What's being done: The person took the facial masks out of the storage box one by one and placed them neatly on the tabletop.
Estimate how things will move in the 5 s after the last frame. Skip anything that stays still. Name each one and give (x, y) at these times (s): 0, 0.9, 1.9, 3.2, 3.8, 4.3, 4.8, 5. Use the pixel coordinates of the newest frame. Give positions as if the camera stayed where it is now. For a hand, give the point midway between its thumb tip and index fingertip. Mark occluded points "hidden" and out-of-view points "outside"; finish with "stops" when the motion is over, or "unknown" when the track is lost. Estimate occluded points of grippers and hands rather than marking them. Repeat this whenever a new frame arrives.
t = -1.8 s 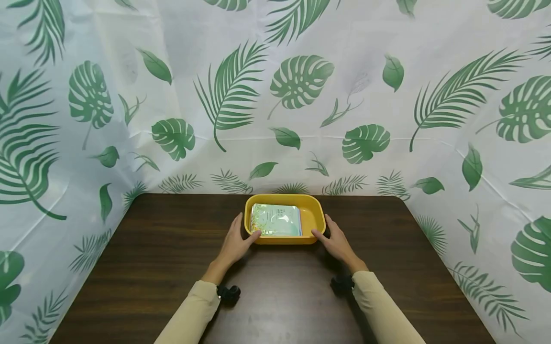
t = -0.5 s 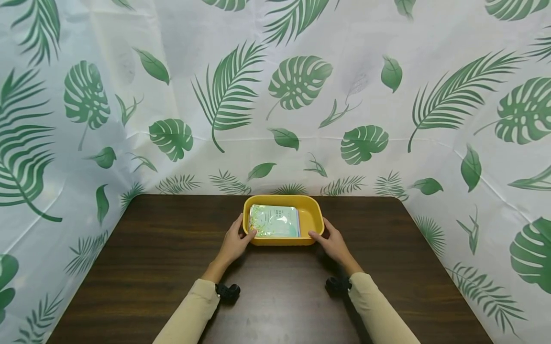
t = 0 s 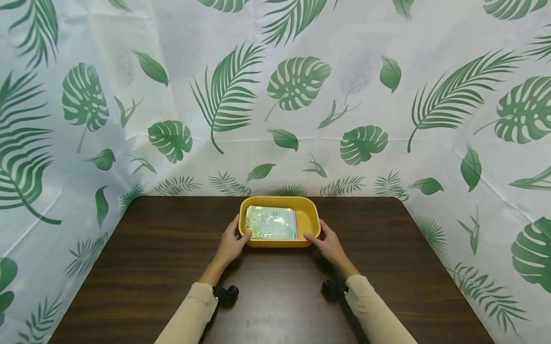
yellow plastic storage box: (280, 223) (251, 230) (238, 233) stops
green facial mask packet: (270, 224) (270, 224) (270, 224) (270, 224) (270, 224) (270, 224) (270, 224) (231, 234)
left hand: (254, 222) (225, 232) (211, 234) stops
right hand: (318, 225) (291, 232) (280, 236) (292, 219) (273, 213) (263, 221) (261, 230) (261, 226)

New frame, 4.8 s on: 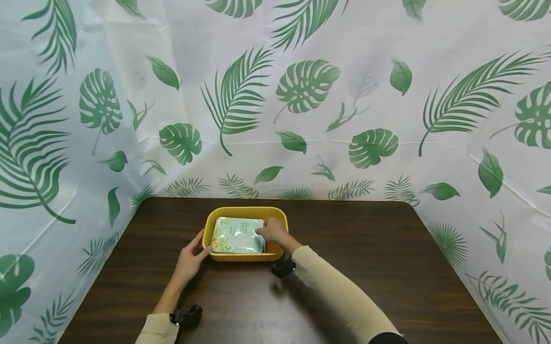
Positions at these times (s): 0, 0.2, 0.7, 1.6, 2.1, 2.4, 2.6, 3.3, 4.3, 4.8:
green facial mask packet: (238, 236) (238, 237) (235, 236) (236, 234) (236, 233) (242, 227) (245, 224) (261, 213) (302, 200) (313, 203)
right hand: (268, 233) (268, 229) (265, 227) (265, 231) (266, 227) (273, 221) (276, 219) (292, 210) (332, 201) (342, 204)

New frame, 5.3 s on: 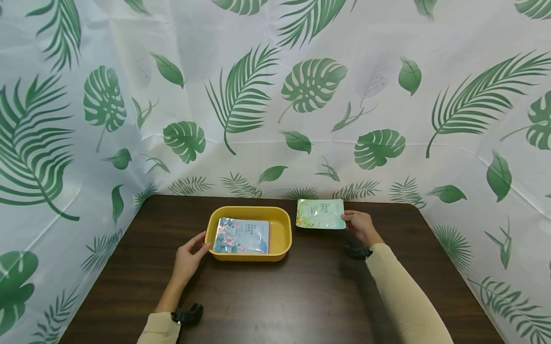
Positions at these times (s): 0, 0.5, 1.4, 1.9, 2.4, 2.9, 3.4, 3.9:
right hand: (350, 213) (344, 219) (345, 216) (331, 206) (308, 206) (284, 214) (274, 228) (274, 237)

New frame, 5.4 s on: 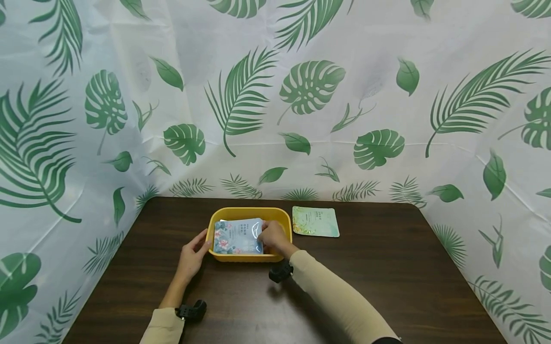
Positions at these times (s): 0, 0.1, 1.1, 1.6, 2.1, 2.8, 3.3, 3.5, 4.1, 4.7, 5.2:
blue floral facial mask packet: (238, 237) (238, 237) (242, 231) (256, 220) (271, 208) (310, 202) (334, 205) (342, 208) (353, 217) (356, 225) (360, 224)
right hand: (268, 235) (268, 235) (274, 224) (284, 214) (301, 202) (340, 200) (364, 204) (371, 206) (382, 214) (386, 223) (391, 224)

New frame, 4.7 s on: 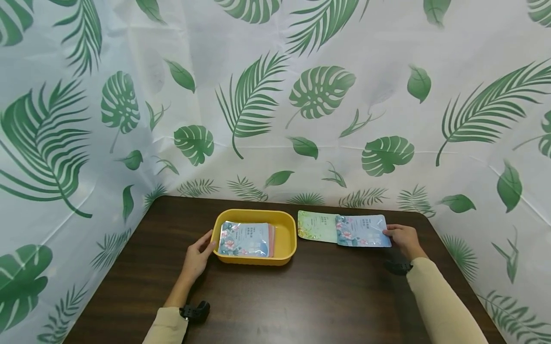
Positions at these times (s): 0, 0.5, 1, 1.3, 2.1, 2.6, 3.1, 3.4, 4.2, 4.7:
right hand: (394, 231) (399, 232) (401, 232) (401, 231) (397, 225) (382, 216) (367, 210) (357, 207) (321, 207) (296, 211)

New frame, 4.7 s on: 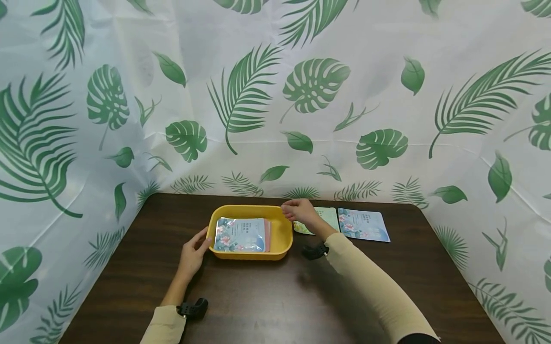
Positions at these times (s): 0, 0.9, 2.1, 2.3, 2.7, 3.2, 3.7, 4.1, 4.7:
blue floral facial mask packet: (240, 235) (240, 235) (239, 234) (239, 233) (240, 233) (244, 228) (254, 215) (268, 211) (292, 215)
right hand: (291, 206) (272, 226) (269, 232) (269, 229) (269, 226) (273, 219) (284, 208) (298, 205) (324, 211)

